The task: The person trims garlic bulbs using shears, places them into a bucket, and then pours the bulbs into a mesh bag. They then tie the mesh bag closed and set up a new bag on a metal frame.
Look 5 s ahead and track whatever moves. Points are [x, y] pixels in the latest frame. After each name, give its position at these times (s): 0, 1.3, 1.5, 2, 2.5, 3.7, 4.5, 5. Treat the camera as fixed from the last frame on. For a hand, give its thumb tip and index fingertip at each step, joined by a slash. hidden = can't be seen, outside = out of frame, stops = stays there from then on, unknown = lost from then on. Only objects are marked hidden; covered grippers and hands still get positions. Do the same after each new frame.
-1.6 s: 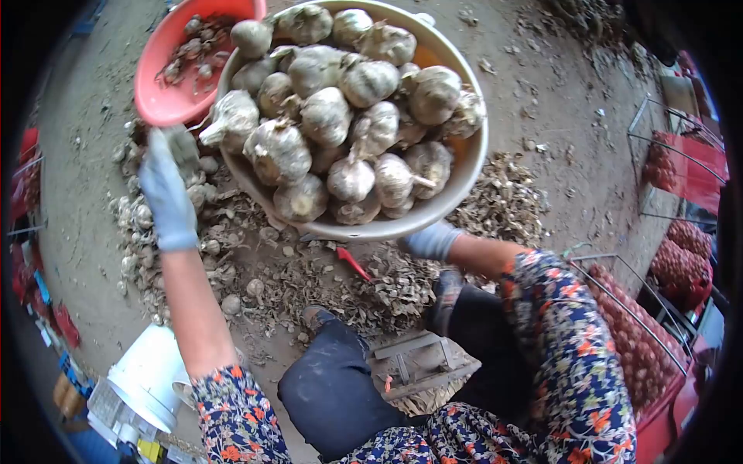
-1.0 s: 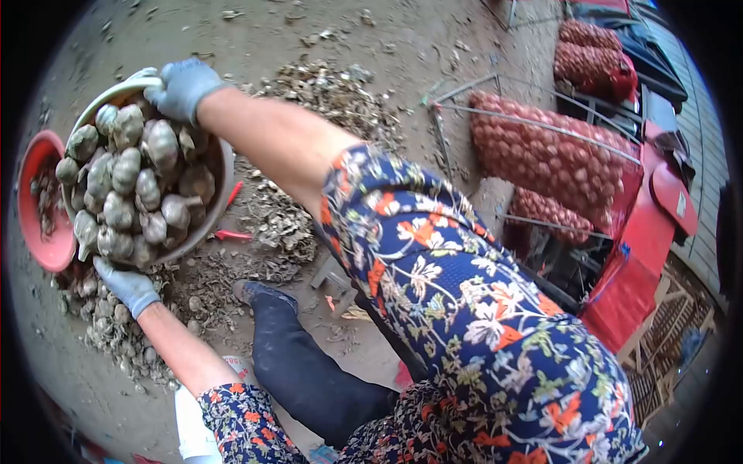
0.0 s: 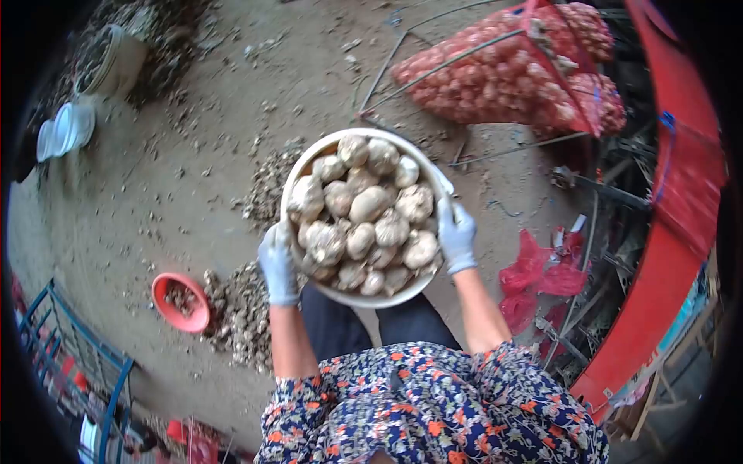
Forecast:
white bucket of garlic: [366, 218] [308, 129] stops
handful of garlic bulbs: hidden [298, 118] [298, 120] [297, 124] [603, 60] hidden hidden hidden
handful of garlic bulbs: hidden hidden hidden hidden hidden [255, 116] [574, 50] hidden
left hand: [281, 223]/[290, 224] [297, 136]/[292, 105] [293, 136]/[287, 108] [297, 135]/[289, 123] [587, 61]/[594, 40] [260, 113]/[256, 110] [560, 51]/[557, 40] [316, 144]/[290, 121]
right hand: [440, 202]/[439, 211] [307, 134]/[298, 107] [310, 130]/[298, 107] [308, 132]/[299, 107] [593, 76]/[605, 62] [305, 104]/[293, 98] [587, 69]/[592, 60] [330, 143]/[325, 111]

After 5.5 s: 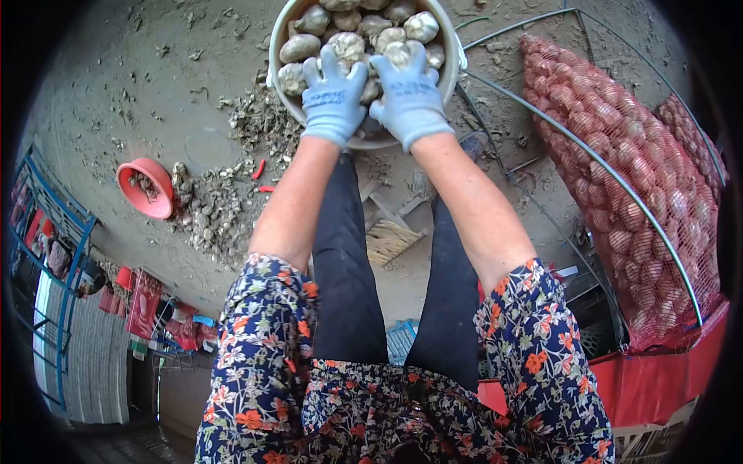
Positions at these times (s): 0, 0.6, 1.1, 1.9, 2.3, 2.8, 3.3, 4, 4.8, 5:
handful of garlic bulbs: [369, 64] [616, 296] [695, 354] hidden hidden hidden hidden hidden hidden hidden
handful of garlic bulbs: hidden hidden hidden [358, 91] [354, 91] [351, 83] [353, 64] hidden hidden hidden
left hand: [360, 97]/[362, 66] [590, 337]/[651, 300] [662, 382]/[677, 385] [360, 105]/[309, 88] [329, 78]/[328, 78] [333, 76]/[333, 73] [344, 60]/[339, 53] unknown
right hand: [381, 100]/[379, 56] [567, 344]/[637, 300] [668, 370]/[679, 364] [389, 104]/[385, 63] [359, 72]/[401, 57] [358, 51]/[396, 72] [363, 52]/[397, 70] unknown

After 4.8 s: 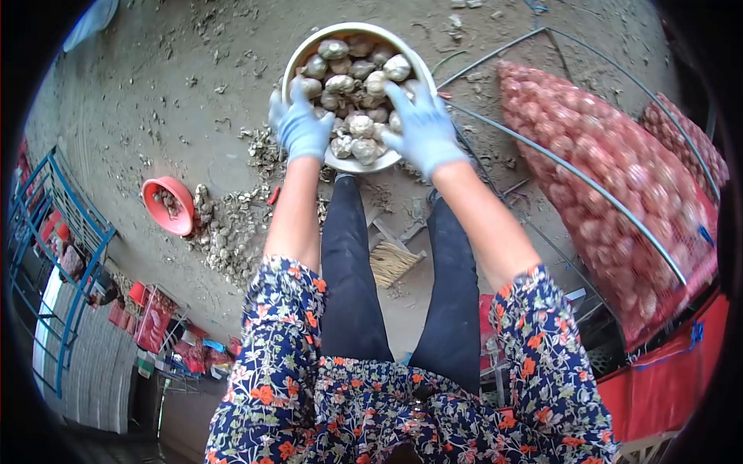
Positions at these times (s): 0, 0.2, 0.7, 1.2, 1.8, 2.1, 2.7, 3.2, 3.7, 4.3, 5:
red mesh bag of garlic with blue drawstring: [609, 186] [609, 186] [609, 186] [609, 186] [609, 186] [609, 186] [609, 186] [609, 186] [609, 186] [609, 186] [572, 223]
handful of garlic bulbs: hidden [326, 77] [311, 85] [337, 122] [337, 120] [642, 440] [680, 297] hidden hidden hidden hidden
white garlic bulb: hidden hidden hidden hidden hidden hidden hidden [672, 296] [674, 370] hidden hidden
left hand: [330, 115]/[296, 83] [329, 111]/[317, 75] [315, 120]/[315, 93] [322, 122]/[318, 111] [320, 129]/[341, 106] [647, 429]/[677, 383] [689, 284]/[698, 261] [667, 328]/[670, 326] [631, 370]/[638, 339] unknown
right hand: [387, 130]/[389, 89] [329, 74]/[326, 41] [321, 92]/[314, 60] [315, 97]/[321, 62] [314, 143]/[341, 104] unknown

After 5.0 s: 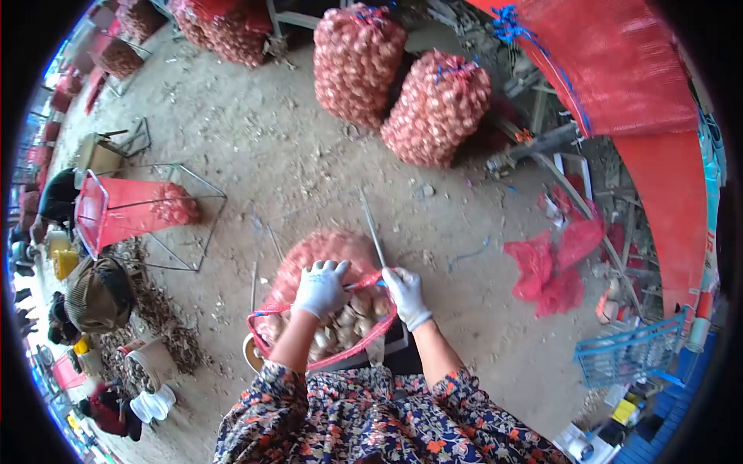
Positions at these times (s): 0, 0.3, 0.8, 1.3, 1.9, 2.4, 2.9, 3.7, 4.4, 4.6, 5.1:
red mesh bag of garlic with blue drawstring: [331, 299] [326, 307] [319, 290] [327, 278] [318, 275] [324, 267] [367, 267] [395, 241] [457, 262] [487, 262] [514, 239]
left hand: [355, 293]/[347, 264] [339, 312]/[326, 293] [266, 318]/[264, 312] [265, 301]/[258, 306] [244, 318]/[246, 321] [267, 303]/[271, 299] [338, 328]/[344, 331] [361, 243]/[369, 244] [480, 292]/[486, 301] [508, 270]/[512, 279] [552, 242]/[555, 249]
right hand: [384, 269]/[383, 280] [367, 310]/[376, 320] [363, 293]/[367, 293] [388, 290]/[387, 273] [406, 257]/[405, 250] [392, 203]/[386, 208] [458, 243]/[454, 247] [470, 190]/[466, 187] [540, 251]/[539, 251] [564, 272]/[562, 274] [574, 285]/[575, 287]

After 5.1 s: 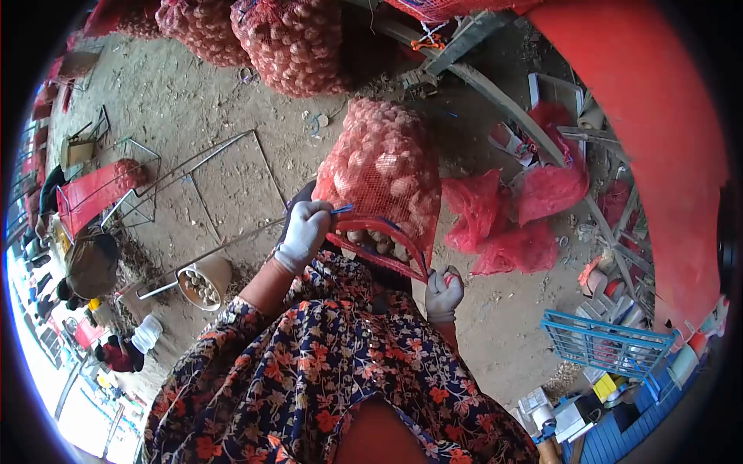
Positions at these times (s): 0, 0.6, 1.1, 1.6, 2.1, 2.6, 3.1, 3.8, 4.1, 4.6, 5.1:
red mesh bag of garlic with blue drawstring: [377, 186] [383, 92] [393, 80] [351, 49] [335, 44] [354, 59] [344, 59] [364, 66] [374, 34] [351, 22] [345, 40]
orange-handled shears: [426, 43] [426, 43] [426, 43] [426, 43] [447, 42] outside outside outside outside hidden hidden
left hand: [324, 218]/[331, 229] [321, 65]/[321, 70] [350, 54]/[356, 54] [327, 84]/[343, 85] [316, 79]/[334, 82] [345, 96]/[355, 89] [332, 89]/[343, 83] [298, 61]/[300, 57] outside outside [410, 26]/[413, 19]
right hand: [448, 272]/[445, 277] [499, 122]/[494, 118] [505, 115]/[502, 112] [450, 26]/[460, 35] [442, 35]/[441, 41] outside [314, 1]/outside [500, 124]/[505, 130] [495, 64]/[499, 74] outside/[425, 3] outside

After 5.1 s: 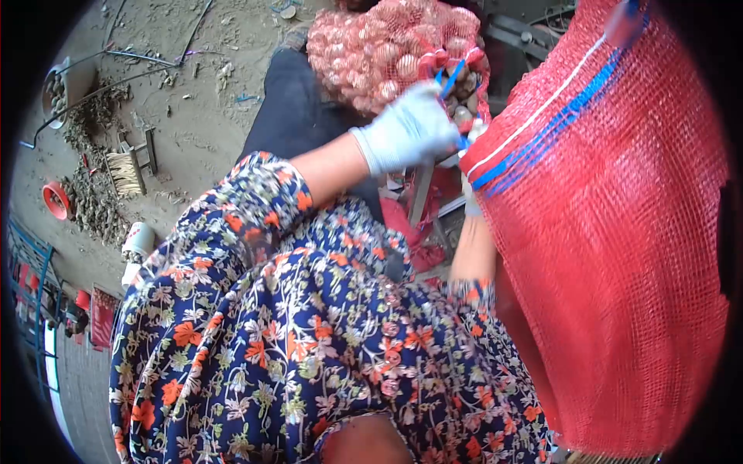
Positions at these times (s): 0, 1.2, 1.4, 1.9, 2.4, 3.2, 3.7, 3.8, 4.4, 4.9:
red mesh bag of garlic with blue drawstring: [397, 60] [411, 39] [418, 39] [417, 38] [419, 44] [419, 57] [423, 53] [425, 51] [428, 43] [426, 43]
left hand: [438, 140]/[448, 139] [515, 41]/[519, 40] [503, 95]/[513, 96] [513, 73]/[495, 85] [516, 100]/[524, 99] [437, 93]/[417, 98] [496, 53]/[490, 71] [494, 60]/[491, 70] [493, 73]/[496, 72] [491, 76]/[506, 68]
right hand: [487, 130]/[485, 122] [560, 129]/[549, 118] [564, 107]/[560, 100] [493, 88]/[491, 92] [541, 93]/[527, 86] [518, 74]/[515, 87] [525, 65]/[523, 74] [533, 74]/[529, 86] [495, 83]/[489, 79] [498, 107]/[496, 107]

